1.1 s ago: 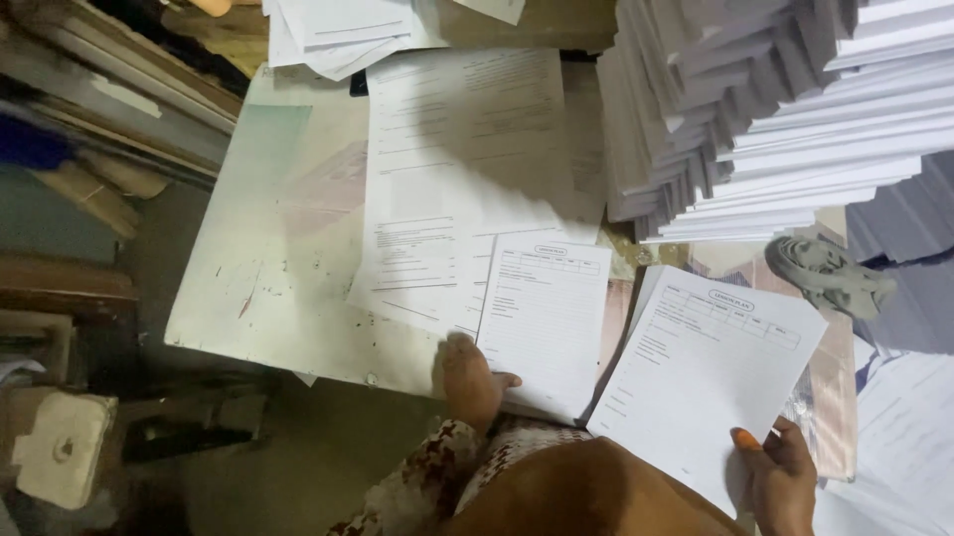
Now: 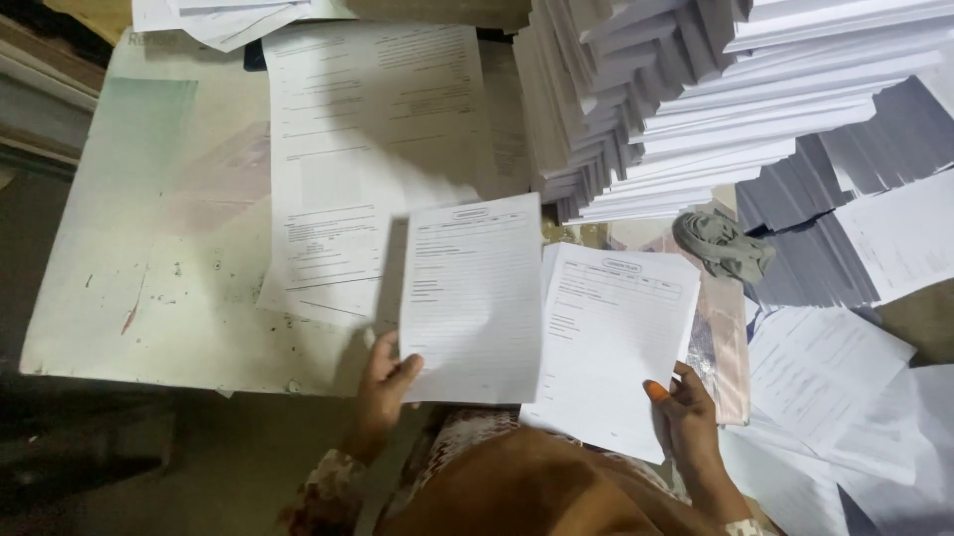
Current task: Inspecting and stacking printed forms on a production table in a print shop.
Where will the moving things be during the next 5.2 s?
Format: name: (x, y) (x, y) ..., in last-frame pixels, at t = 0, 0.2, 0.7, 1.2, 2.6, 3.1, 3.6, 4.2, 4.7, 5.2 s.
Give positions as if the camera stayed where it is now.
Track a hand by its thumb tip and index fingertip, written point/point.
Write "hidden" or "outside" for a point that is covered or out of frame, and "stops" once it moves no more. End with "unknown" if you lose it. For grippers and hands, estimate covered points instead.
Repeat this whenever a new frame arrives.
stack of printed forms: (471, 301) (548, 318) (579, 343) (540, 332) (479, 305) (476, 306) (480, 309) (470, 323) (488, 311) (486, 306)
left hand: (421, 357)/(413, 332) (492, 372)/(486, 349) (528, 389)/(521, 368) (517, 282)/(510, 238) (390, 341)/(380, 318) (398, 339)/(372, 318) (373, 341)/(381, 324) (372, 362)/(382, 334) (392, 341)/(381, 327) (402, 336)/(389, 324)
right hand: (653, 384)/(654, 366) (638, 373)/(637, 358) (614, 375)/(617, 363) (593, 364)/(584, 320) (556, 310)/(558, 276) (555, 304)/(573, 278) (550, 306)/(563, 288) (559, 314)/(555, 279) (556, 305)/(565, 285) (559, 302)/(563, 280)

